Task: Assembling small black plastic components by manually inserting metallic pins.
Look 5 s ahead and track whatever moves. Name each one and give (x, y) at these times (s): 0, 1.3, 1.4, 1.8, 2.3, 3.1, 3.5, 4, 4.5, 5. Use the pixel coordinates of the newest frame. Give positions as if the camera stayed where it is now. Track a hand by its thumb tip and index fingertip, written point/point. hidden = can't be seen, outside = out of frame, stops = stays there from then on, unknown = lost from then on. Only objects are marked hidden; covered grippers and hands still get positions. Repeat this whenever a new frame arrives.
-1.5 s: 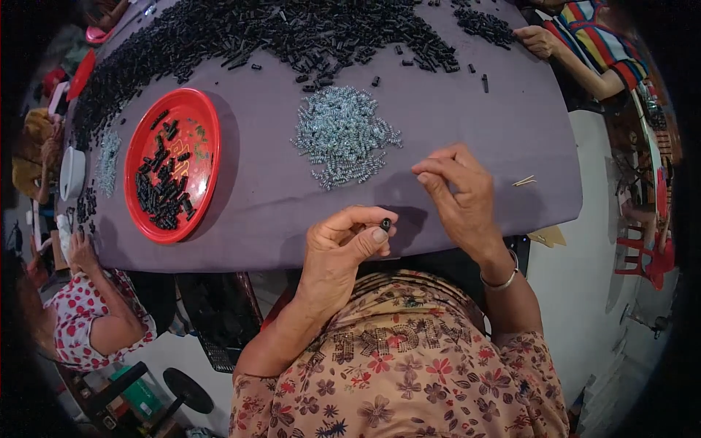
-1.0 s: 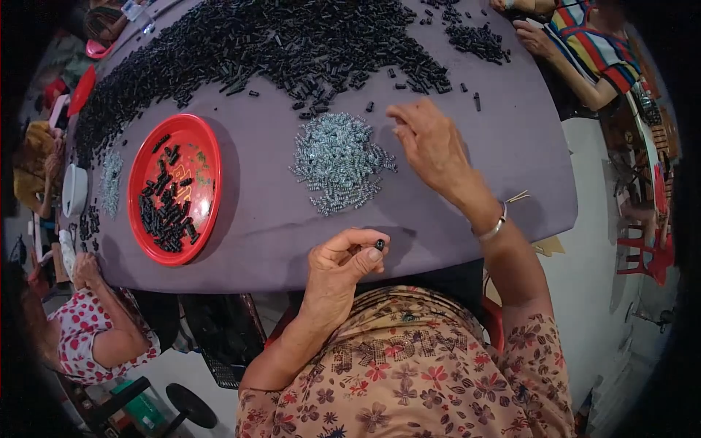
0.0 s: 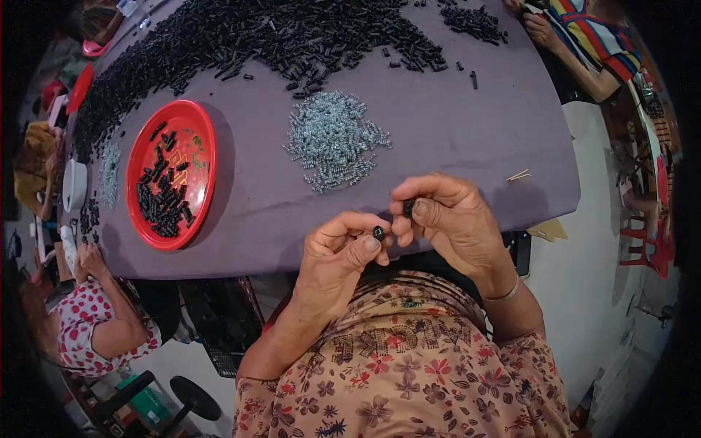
black plastic sleeve: (378, 233) (379, 232) (382, 232) (385, 233) (387, 233) (387, 238) stops
short black plastic plug: (409, 207) (399, 214) (398, 216) (392, 220) (391, 223) stops
left hand: (373, 240)/(383, 223) (374, 240)/(384, 225) (377, 240)/(385, 225) (380, 239)/(385, 225) (379, 240)/(387, 226) (371, 238)/(390, 230) (369, 239)/(387, 230) (381, 241)/(396, 236) stops
right hand: (419, 200)/(397, 187) (407, 212)/(397, 205) (405, 214)/(396, 206) (395, 223)/(391, 214) (395, 228)/(393, 219) (397, 223)/(392, 218) (397, 224)/(392, 219) stops

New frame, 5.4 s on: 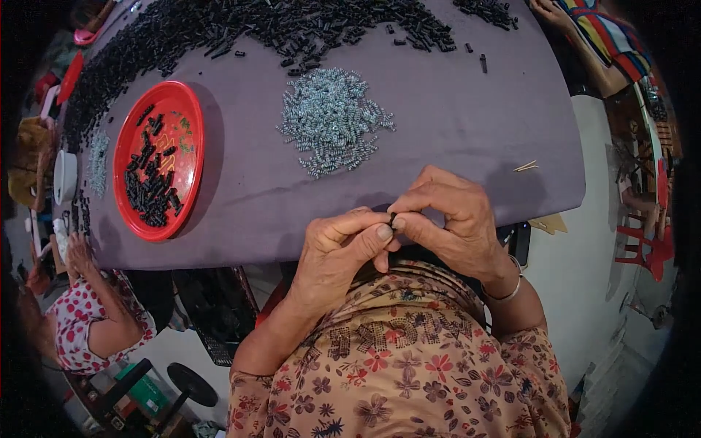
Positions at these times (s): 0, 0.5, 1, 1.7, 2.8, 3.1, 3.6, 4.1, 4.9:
short black plastic plug: (393, 218) (392, 213) (391, 215) (395, 221) (406, 216) (406, 215) (403, 225) (401, 230) (394, 229)
right hand: (401, 219)/(399, 211) (395, 246)/(399, 203) (394, 231)/(403, 208) (401, 227)/(403, 207) (412, 218)/(404, 205) (412, 219)/(404, 204) (411, 226)/(403, 214) (409, 228)/(398, 215) (398, 229)/(396, 218)

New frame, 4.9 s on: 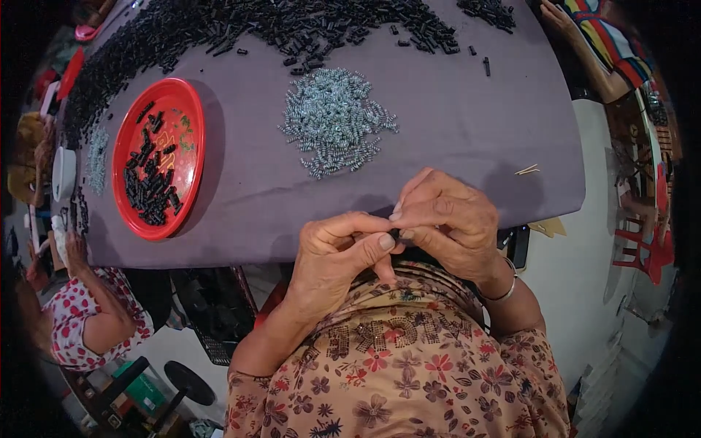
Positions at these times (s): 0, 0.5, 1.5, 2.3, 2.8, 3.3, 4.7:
black plastic sleeve: (393, 235) (387, 230) (388, 230) (390, 240) (393, 239) (413, 241) (390, 222)
short black plastic plug: (395, 231) (388, 226) (391, 219) (389, 232) (397, 226) (413, 229) (395, 212)
left hand: (385, 238)/(395, 226) (380, 232)/(388, 220) (373, 223)/(388, 215) (381, 233)/(392, 234) (364, 224)/(395, 232) (354, 219)/(389, 230) (390, 235)/(385, 224)
right hand: (399, 231)/(397, 220) (391, 232)/(388, 215) (388, 233)/(394, 203) (389, 241)/(393, 216) (385, 246)/(396, 214) (400, 252)/(409, 216) (405, 221)/(396, 198)

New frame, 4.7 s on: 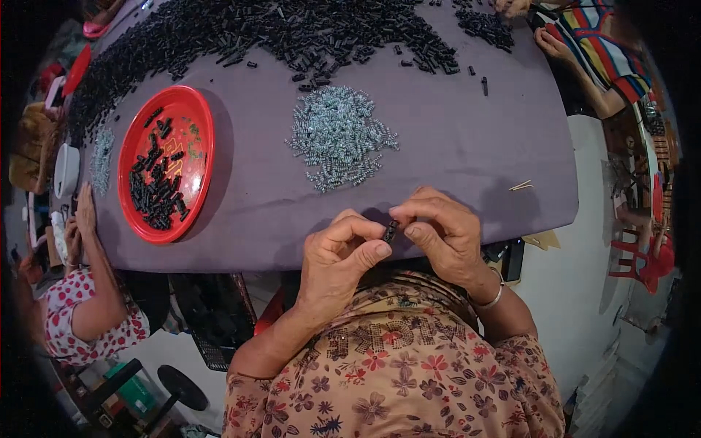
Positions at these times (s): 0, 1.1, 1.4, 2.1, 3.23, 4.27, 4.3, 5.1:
small black plastic tube: hidden hidden hidden hidden (386, 230) (377, 237) (376, 237) (407, 176)
left hand: (388, 246)/(385, 236) (382, 253)/(380, 240) (387, 244)/(387, 244) (384, 241)/(385, 241) (368, 238)/(367, 215) (371, 238)/(374, 223) (372, 239)/(374, 223) (372, 230)/(371, 215)
right hand: (403, 233)/(396, 212) (205, 193)/(199, 154) (400, 149)/(398, 141) (421, 66)/(416, 56) (395, 221)/(395, 168) (385, 247)/(387, 220) (385, 246)/(387, 224) (414, 188)/(415, 175)

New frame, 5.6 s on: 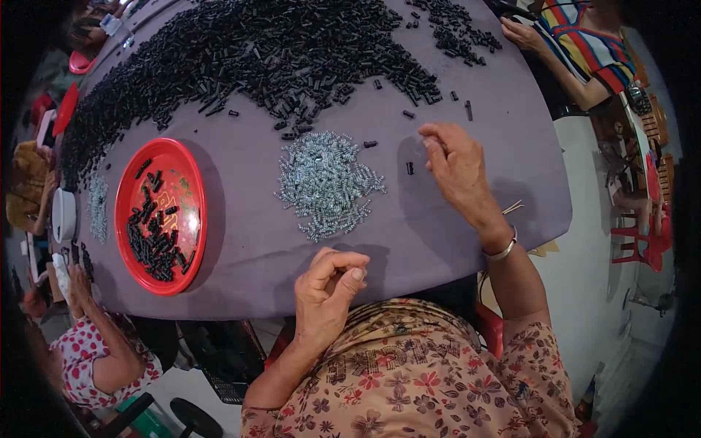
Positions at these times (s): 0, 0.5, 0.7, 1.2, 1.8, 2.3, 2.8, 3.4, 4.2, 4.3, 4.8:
right hand: (428, 143)/(423, 133) (415, 129)/(413, 123) (398, 138)/(398, 126) (393, 131)/(393, 116) (324, 88)/(319, 83) (396, 112)/(385, 100) (433, 129)/(428, 115) (400, 153)/(398, 136) (361, 114)/(361, 103) (359, 109)/(359, 100) (388, 259)/(372, 255)

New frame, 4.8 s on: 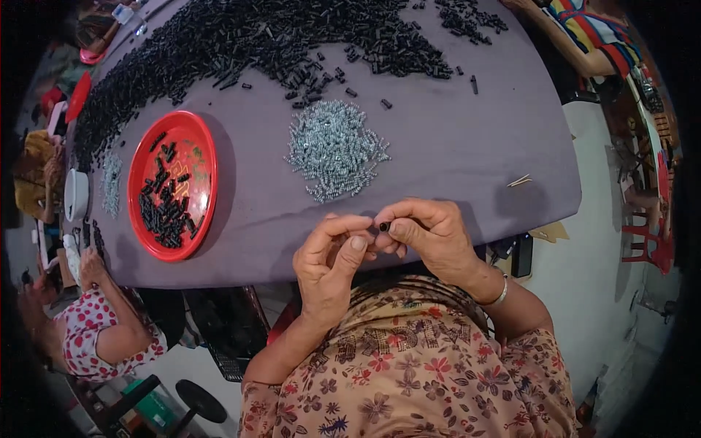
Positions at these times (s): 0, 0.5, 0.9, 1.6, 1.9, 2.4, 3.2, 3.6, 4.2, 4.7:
black plastic sleeve: (384, 227) (377, 241) (372, 243) (380, 248) (370, 239) (381, 239) (374, 235) stops
small metal spring: hidden hidden hidden hidden hidden (387, 146) (400, 162) (415, 161) (404, 166) hidden
left hand: (361, 237)/(365, 222) (368, 248)/(366, 237) (355, 238)/(369, 233) (383, 257)/(377, 235) (373, 245)/(371, 231) (381, 242)/(378, 236) (375, 239)/(373, 233) stops
right hand: (392, 222)/(377, 219) (390, 242)/(380, 229) (390, 248)/(379, 237) (387, 242)/(383, 229) (398, 216)/(398, 208) (398, 149)/(393, 138) (406, 162)/(403, 155) (439, 161)/(436, 152) (418, 170)/(412, 159) (409, 174)/(404, 161)

